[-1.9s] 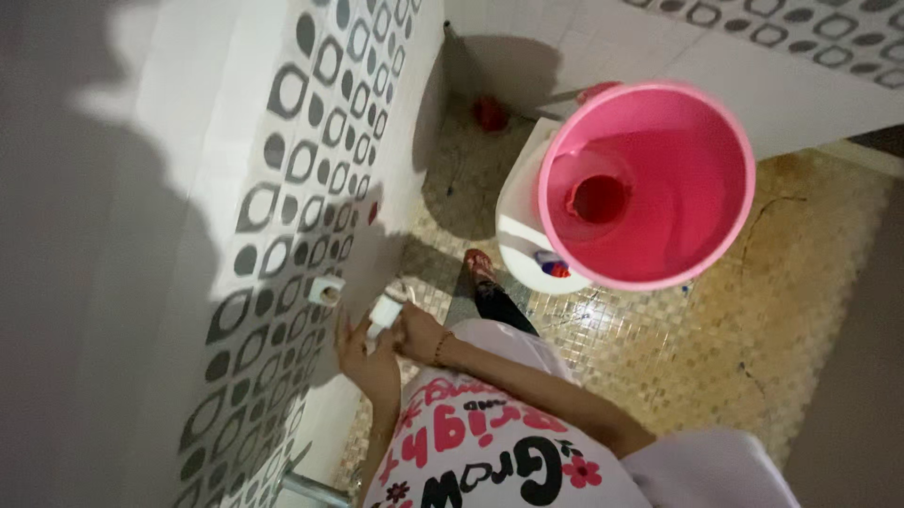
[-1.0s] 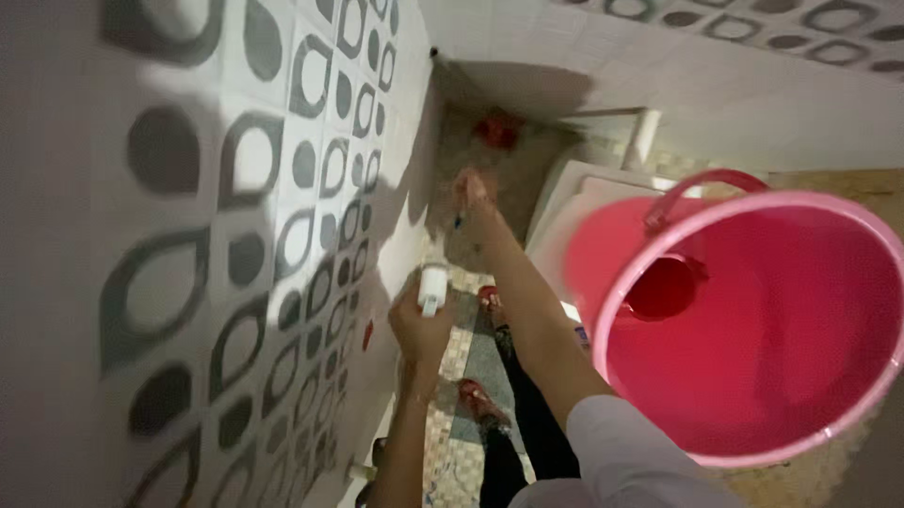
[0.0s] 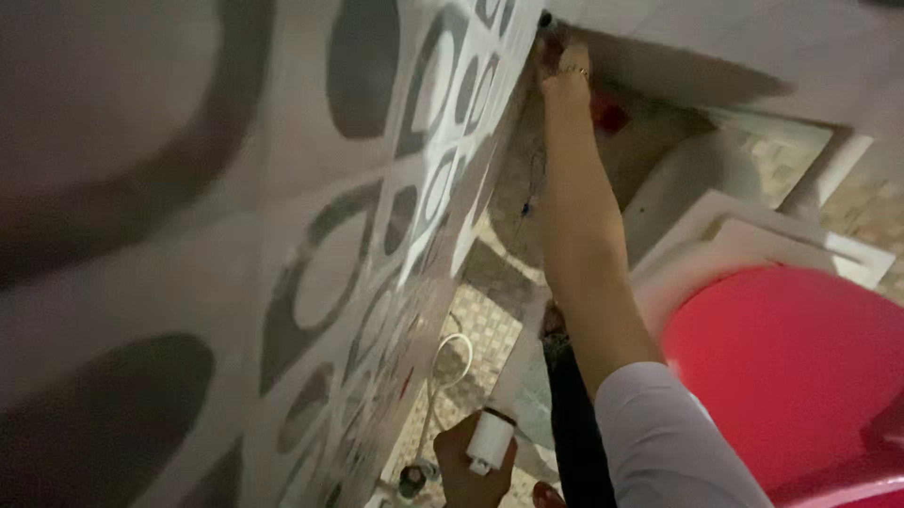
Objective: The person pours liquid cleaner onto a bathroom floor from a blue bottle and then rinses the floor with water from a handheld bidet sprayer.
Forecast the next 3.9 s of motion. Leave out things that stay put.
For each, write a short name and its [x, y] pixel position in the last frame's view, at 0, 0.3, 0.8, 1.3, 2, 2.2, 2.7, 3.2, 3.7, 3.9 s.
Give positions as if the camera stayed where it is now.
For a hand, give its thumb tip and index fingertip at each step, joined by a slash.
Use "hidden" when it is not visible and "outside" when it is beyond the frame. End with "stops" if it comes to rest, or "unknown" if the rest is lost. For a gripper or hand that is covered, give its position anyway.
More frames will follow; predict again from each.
white handheld bidet sprayer: [490, 440] [475, 460] outside outside outside outside outside outside outside outside
red long-handled scrub brush: [599, 102] [582, 133] [547, 232] [545, 408] outside outside outside outside outside outside
left hand: [498, 418]/[486, 422] [499, 463]/[479, 470] outside outside outside outside outside outside outside outside
right hand: [563, 28]/[555, 31] [541, 178]/[545, 176] [538, 321]/[542, 317] [546, 495]/[549, 489] outside outside outside outside outside outside

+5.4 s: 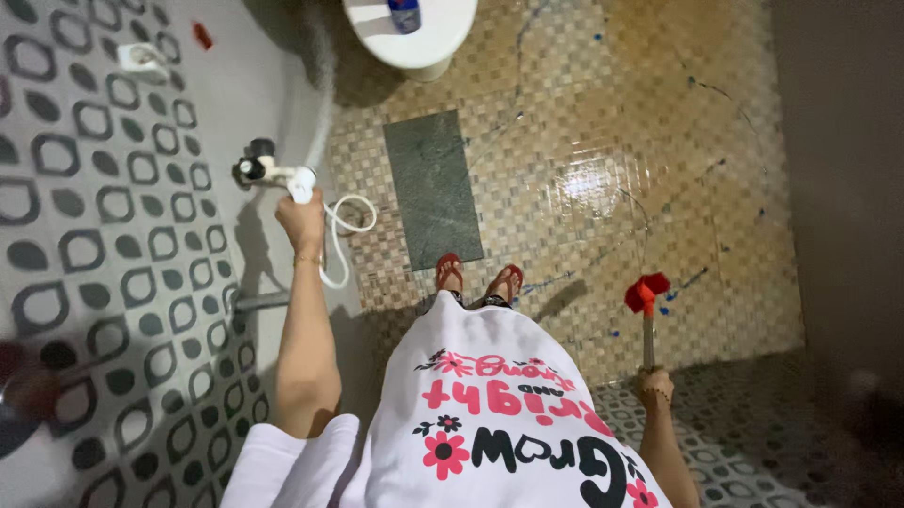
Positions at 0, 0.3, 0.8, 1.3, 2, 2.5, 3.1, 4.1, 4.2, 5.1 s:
white handheld bidet sprayer: [301, 185] [388, 184] [398, 189] [393, 161] [384, 175] [385, 196] [399, 200] [392, 139] [389, 125] [374, 33]
red long-handled scrub brush: [648, 317] [658, 332] [651, 359] [656, 354] [669, 347] [681, 340] [695, 340] [650, 322] [650, 308] [611, 314]
left hand: [315, 188]/[313, 195] [396, 191]/[389, 189] [406, 195]/[400, 199] [408, 167]/[403, 179] [400, 181]/[397, 192] [400, 200]/[398, 209] [417, 202]/[414, 217] [401, 143]/[396, 150] [399, 130]/[395, 138] [396, 37]/[395, 46]
right hand: [641, 363]/[648, 368] [642, 380]/[648, 387] [634, 404]/[641, 414] [637, 398]/[640, 405] [652, 391]/[654, 403] [664, 386]/[669, 392] [674, 390]/[694, 402] [620, 356]/[621, 380] [615, 345]/[614, 370] [570, 342]/[552, 367]

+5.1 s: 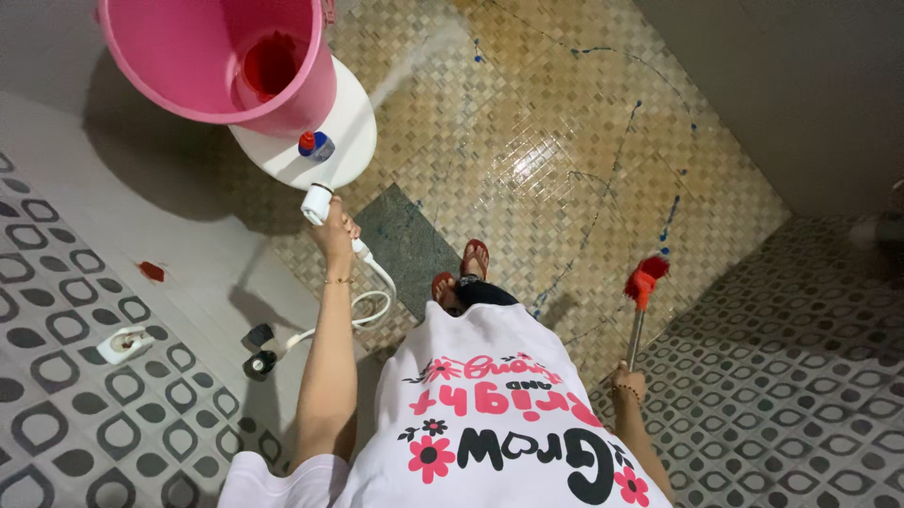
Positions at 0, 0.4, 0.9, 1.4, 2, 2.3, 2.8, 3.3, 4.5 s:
white handheld bidet sprayer: [318, 206] [330, 200] [319, 200] [321, 176] [321, 143] [311, 136] [317, 121] [323, 112] [345, 133]
red long-handled scrub brush: [640, 309] [653, 283] [646, 249] [646, 259] [646, 271] [649, 263] [655, 256] [655, 260] [667, 255]
left hand: [338, 199]/[341, 206] [346, 196]/[349, 207] [339, 194]/[341, 207] [341, 168]/[343, 179] [342, 136]/[344, 155] [334, 127]/[335, 149] [340, 110]/[340, 134] [346, 105]/[345, 125] [366, 129]/[364, 145]
right hand: [620, 353]/[618, 382] [635, 329]/[639, 354] [632, 297]/[635, 328] [631, 307]/[640, 330] [629, 317]/[634, 342] [632, 310]/[638, 332] [635, 303]/[636, 331] [635, 307]/[637, 331] [649, 300]/[651, 326]

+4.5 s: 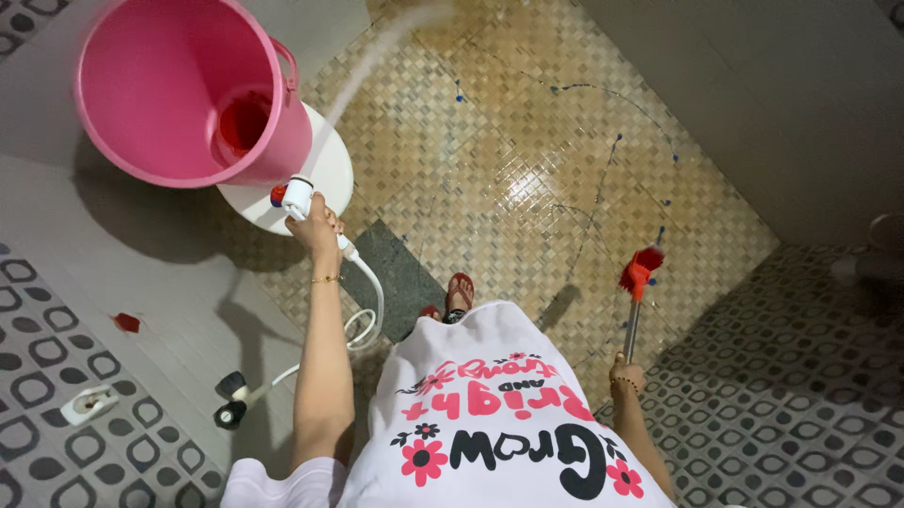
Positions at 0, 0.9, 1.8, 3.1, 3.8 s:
white handheld bidet sprayer: [298, 199] [328, 137] [252, 85] [309, 91] [379, 159]
red long-handled scrub brush: [636, 301] [630, 378] [580, 428] [598, 424] [571, 251]
left hand: [319, 193]/[317, 209] [352, 141]/[345, 162] [278, 77]/[277, 111] [337, 98]/[332, 105] [396, 170]/[386, 179]
right hand: [618, 346]/[621, 373] [592, 413]/[592, 439] [538, 458]/[529, 483] [554, 456]/[551, 477] [540, 287]/[530, 297]

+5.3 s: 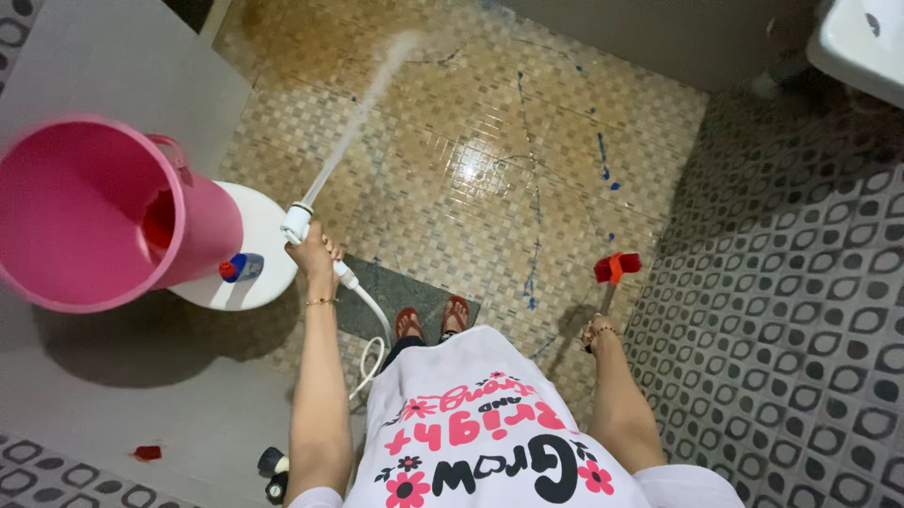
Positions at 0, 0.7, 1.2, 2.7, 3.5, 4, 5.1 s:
white handheld bidet sprayer: [298, 223] [281, 223] [236, 234] [407, 265] [420, 252] [429, 283] [437, 233]
red long-handled scrub brush: [612, 286] [607, 302] [595, 322] [585, 356] [591, 387] [593, 380] [598, 393]
left hand: [319, 224]/[316, 237] [304, 222]/[302, 238] [261, 229]/[262, 249] [414, 276]/[407, 281] [425, 266]/[416, 269] [430, 293]/[423, 296] [445, 247]/[441, 252]
right hand: [597, 313]/[584, 322] [594, 337]/[584, 341] [581, 351]/[570, 355] [562, 378]/[551, 390] [565, 412]/[553, 423] [566, 408]/[554, 416] [569, 416]/[558, 423]

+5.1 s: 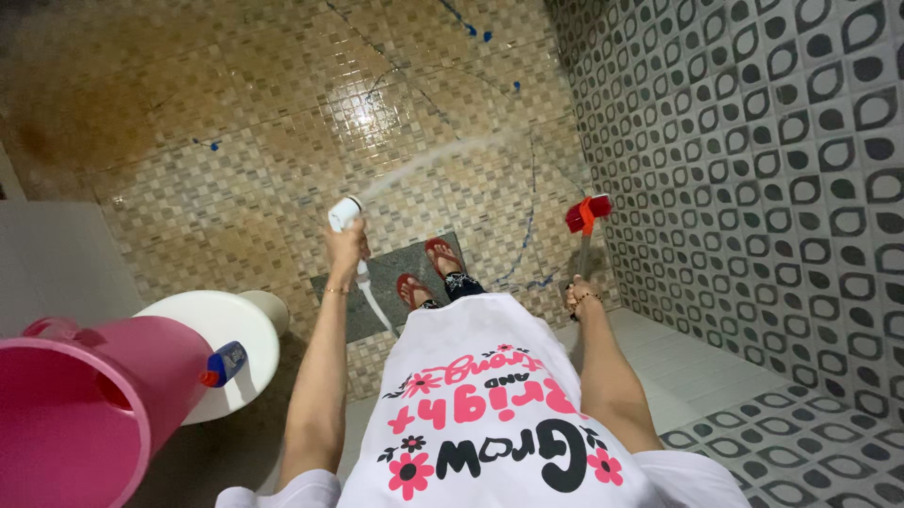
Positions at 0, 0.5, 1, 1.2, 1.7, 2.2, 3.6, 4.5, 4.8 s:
white handheld bidet sprayer: [345, 214] [345, 214] [334, 210] [348, 214] [334, 220] [307, 217] [308, 222] [262, 231] [275, 224]
red long-handled scrub brush: [586, 236] [584, 226] [587, 231] [575, 219] [549, 187] [572, 215] [580, 229] stops
left hand: [362, 220]/[362, 228] [365, 222]/[361, 233] [353, 217]/[350, 226] [367, 223]/[362, 231] [354, 229]/[350, 240] [330, 221]/[328, 231] [331, 224]/[331, 237] [287, 230]/[290, 245] [299, 224]/[300, 240]
right hand: [576, 272]/[570, 285] [573, 264]/[566, 276] [575, 266]/[573, 280] [562, 249]/[561, 263] [541, 226]/[540, 243] [561, 249]/[556, 264] [567, 261]/[562, 273] stops

